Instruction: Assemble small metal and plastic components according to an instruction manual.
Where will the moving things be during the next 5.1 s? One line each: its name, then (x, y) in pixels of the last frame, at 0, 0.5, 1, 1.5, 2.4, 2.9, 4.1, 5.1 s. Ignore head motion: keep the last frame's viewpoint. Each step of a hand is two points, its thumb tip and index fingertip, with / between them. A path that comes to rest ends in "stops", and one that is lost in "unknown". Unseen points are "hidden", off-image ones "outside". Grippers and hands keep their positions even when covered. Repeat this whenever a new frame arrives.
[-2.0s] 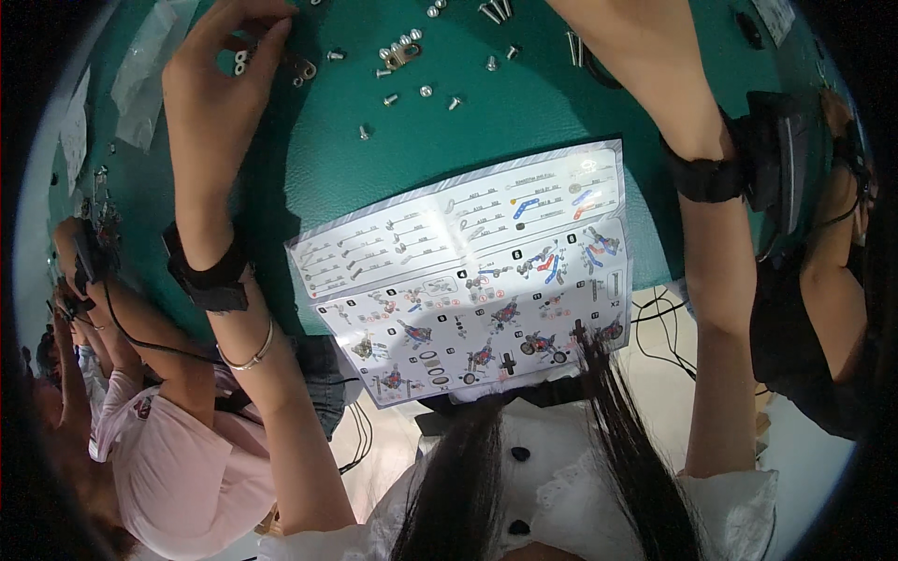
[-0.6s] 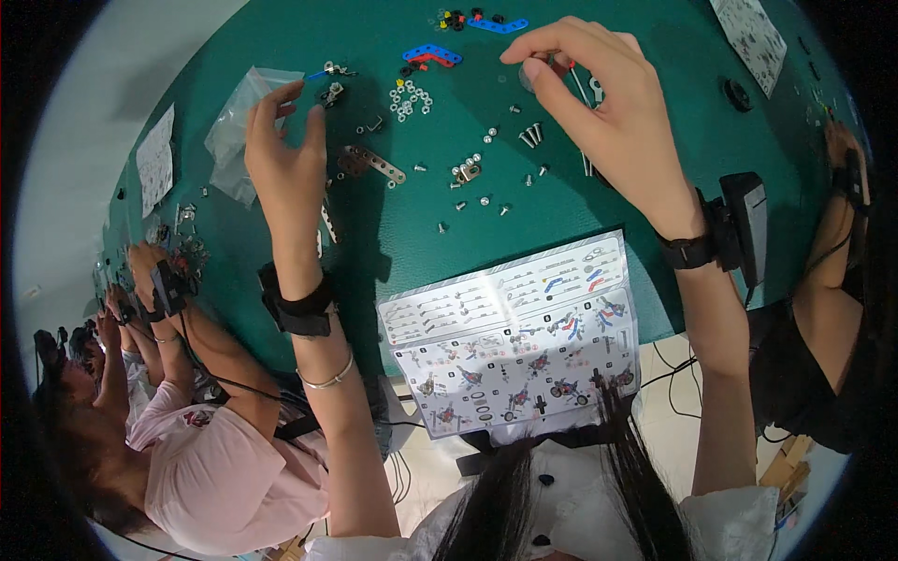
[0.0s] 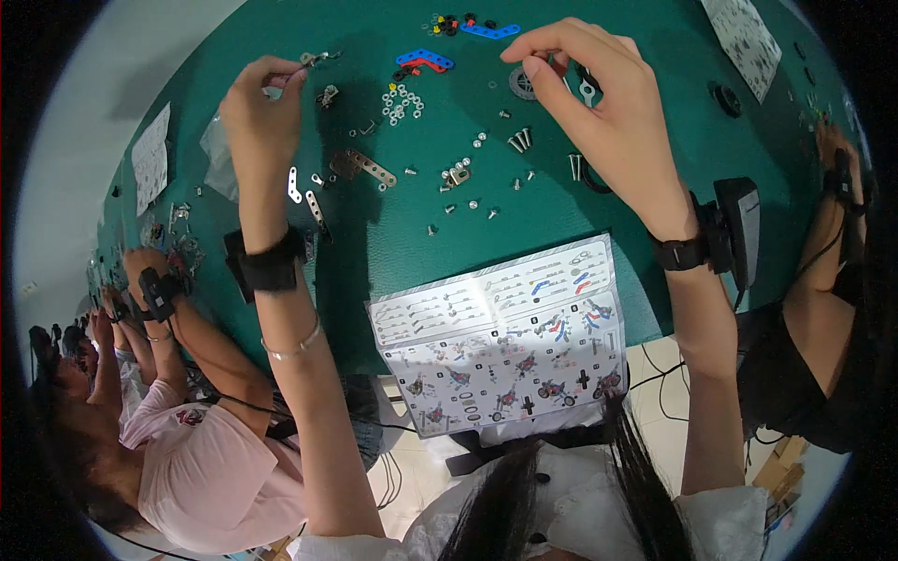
blue strip with metal brackets attached: (317, 59) (466, 94) (451, 95) (450, 108) (459, 103) (455, 109) (462, 112) (472, 131)
left hand: (302, 75)/(299, 67) (436, 114)/(437, 103) (411, 118)/(412, 104) (409, 130)/(409, 113) (426, 128)/(427, 115) (423, 130)/(428, 117) (448, 136)/(428, 129) (449, 135)/(451, 125)
right hand: (531, 71)/(522, 56) (478, 110)/(470, 102) (470, 112)/(460, 106) (485, 137)/(464, 106) (472, 110)/(473, 116) (467, 118)/(465, 117) (488, 99)/(492, 93) (466, 116)/(487, 127)

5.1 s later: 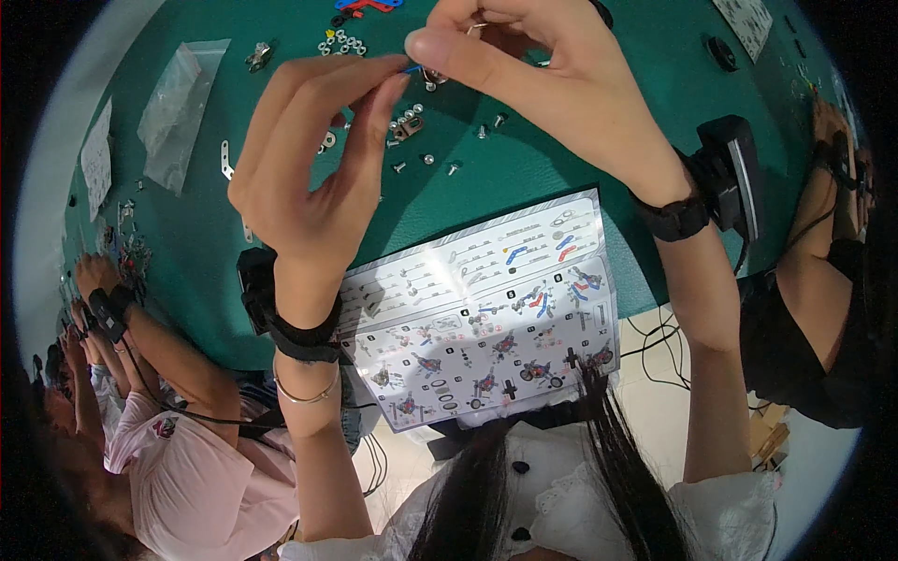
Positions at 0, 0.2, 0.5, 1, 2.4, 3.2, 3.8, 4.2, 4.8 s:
blue strip with metal brackets attached: (425, 70) (414, 69) (416, 65) (421, 51) (531, 9) outside outside outside (484, 38)
left hand: (395, 76)/(395, 60) (389, 79)/(385, 67) (393, 77)/(385, 59) (371, 75)/(360, 57) (286, 30)/(285, 7) (460, 62)/(456, 43) (455, 67)/(456, 43) (402, 18)/outside (431, 68)/(427, 44)
right hand: (415, 48)/(444, 64) (412, 46)/(414, 63) (421, 66)/(398, 80) (420, 52)/(417, 70) (508, 13)/(531, 22) outside/(544, 9) (509, 9)/outside (503, 19)/outside (477, 68)/(489, 26)

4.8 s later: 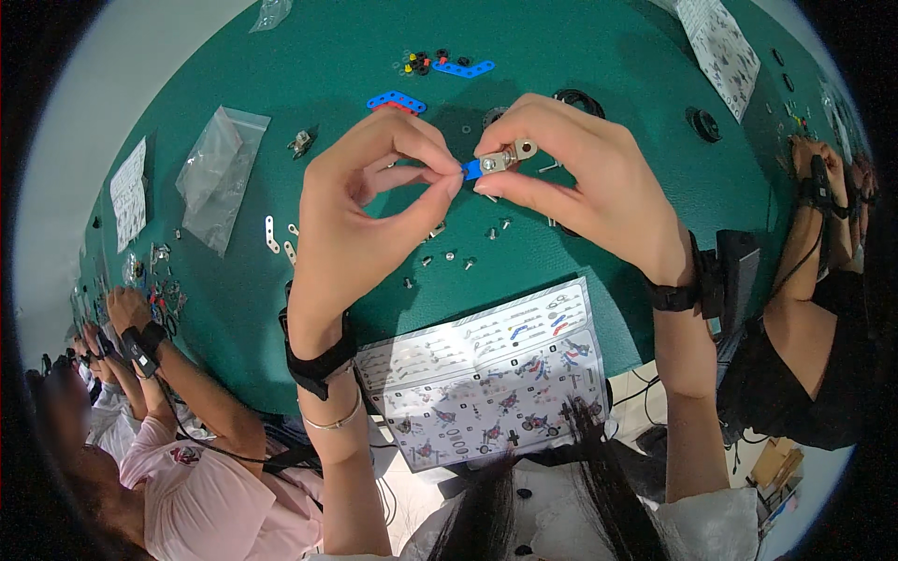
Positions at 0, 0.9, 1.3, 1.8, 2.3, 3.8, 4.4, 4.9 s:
blue strip with metal brackets attached: (492, 163) (488, 162) (492, 159) (494, 168) (494, 170) (498, 157) (498, 151) (519, 139)
left hand: (451, 185)/(448, 168) (450, 197)/(438, 180) (459, 205)/(439, 175) (473, 215)/(457, 183) (453, 207)/(442, 188) (460, 168)/(452, 172) (458, 168)/(452, 175) (437, 155)/(447, 151)
right hand: (486, 194)/(496, 151) (482, 192)/(500, 152) (491, 184)/(487, 146) (491, 196)/(481, 154) (493, 196)/(483, 151) (480, 177)/(466, 150) (465, 166)/(461, 145) (475, 158)/(472, 130)

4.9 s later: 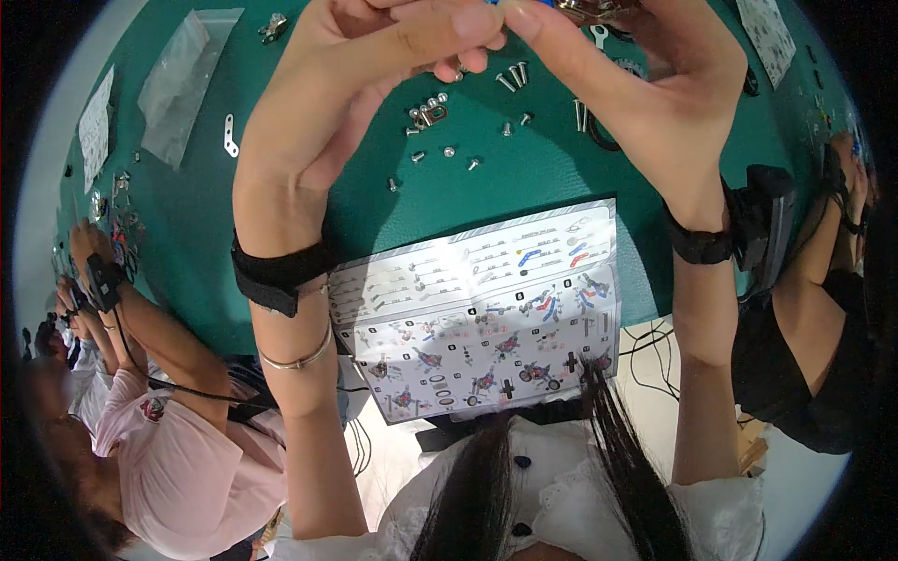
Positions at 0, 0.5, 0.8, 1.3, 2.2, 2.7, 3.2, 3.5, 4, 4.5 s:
metal U-bracket assembly with screws: (272, 27) (272, 27) (272, 27) (272, 27) (280, 24) (284, 22) (457, 22) (451, 18) (464, 7) (461, 18)
short silver screw: hidden hidden hidden hidden (522, 4) (506, 0) (499, 7) (497, 6) outside outside
left hand: (453, 15)/(464, 17) (438, 1)/(455, 12) outside/(465, 9) outside/(463, 8) (401, 13)/outside (292, 34)/(273, 26) (449, 60)/(449, 10) (442, 46)/(447, 7) (467, 33)/outside (476, 52)/(462, 11)
right hand: (510, 12)/outside (513, 10)/outside (521, 11)/outside (517, 5)/outside (546, 23)/outside (532, 19)/outside (524, 25)/outside (525, 21)/outside (532, 10)/outside (517, 10)/outside

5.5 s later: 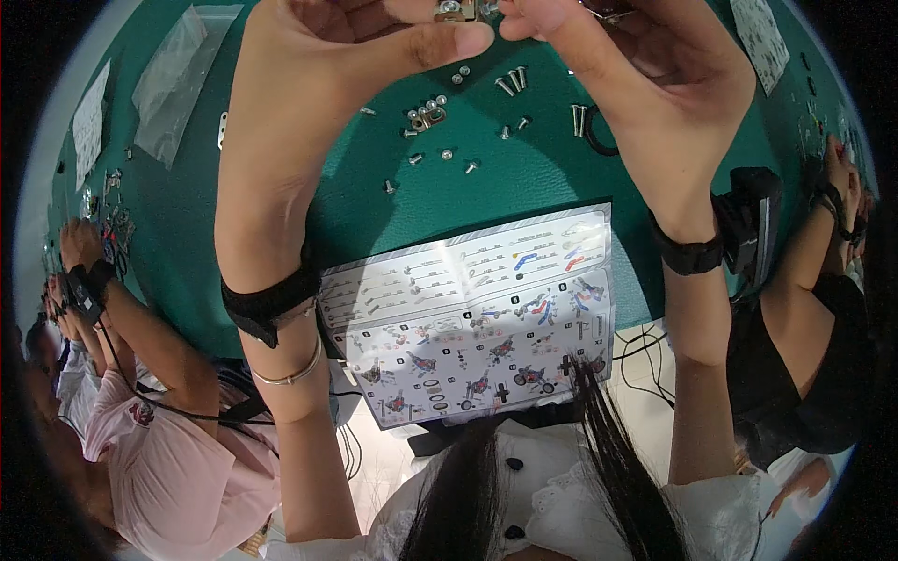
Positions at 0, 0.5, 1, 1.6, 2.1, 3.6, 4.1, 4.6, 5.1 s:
blue strip with metal brackets attached: (589, 10) (576, 13) (593, 4) (596, 8) (587, 12) (555, 24) (546, 40) (560, 25) (532, 32)
metal U-bracket assembly with screws: (460, 11) (459, 14) (463, 20) (147, 61) (194, 51) (327, 20) (424, 47) (424, 49) (403, 25)
short silver screw: (499, 0) outside outside outside (528, 1) (493, 19) (471, 41) (491, 17) (467, 33)
left hand: (465, 32)/outside (434, 45)/outside (476, 56)/outside (139, 83)/(139, 62) (206, 58)/(197, 29) (335, 45)/outside (441, 85)/(431, 10) (453, 90)/(416, 33) (428, 55)/(394, 5)
right hand: (522, 9)/outside (523, 16)/outside (547, 6)/outside (548, 11)/outside (546, 21)/outside (515, 31)/(506, 8) (491, 53)/(474, 33) (515, 19)/(493, 7) (496, 41)/(489, 22)

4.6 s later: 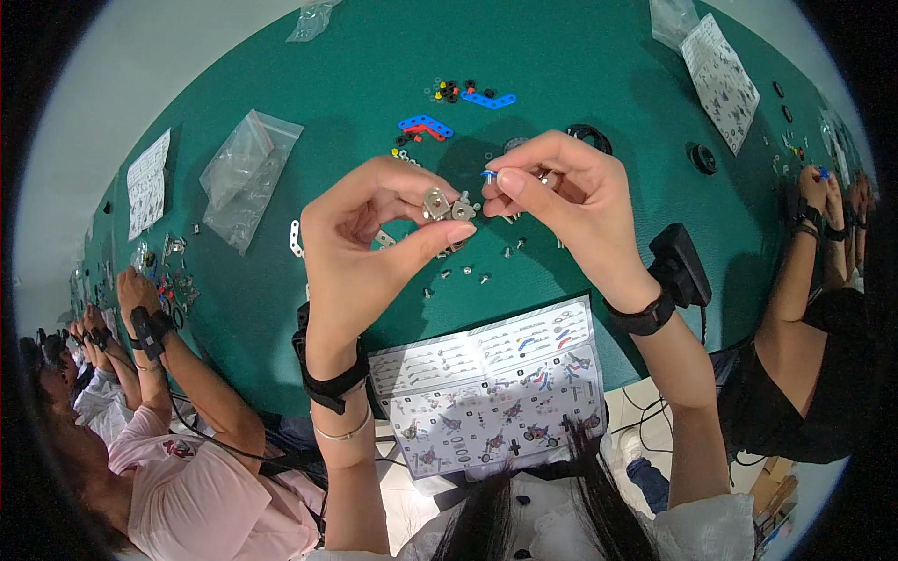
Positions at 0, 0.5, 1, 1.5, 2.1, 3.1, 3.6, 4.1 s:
metal U-bracket assembly with screws: (446, 206) (432, 186) (468, 204) (463, 179) hidden hidden hidden hidden
short silver screw: (488, 177) (474, 187) (486, 180) hidden hidden hidden hidden hidden
left hand: (466, 234)/(441, 195) (449, 207)/(425, 171) (475, 223)/(465, 190) (472, 198)/(457, 169) (468, 188)/(446, 170) (457, 174)/(454, 155) (456, 167)/(440, 159) (465, 168)/(453, 153)
right hand: (503, 179)/(489, 167) (493, 192)/(488, 177) (505, 189)/(498, 169) (498, 174)/(498, 157) (495, 176)/(492, 158) (500, 164)/(501, 153) (501, 168)/(495, 152) (492, 172)/(484, 158)

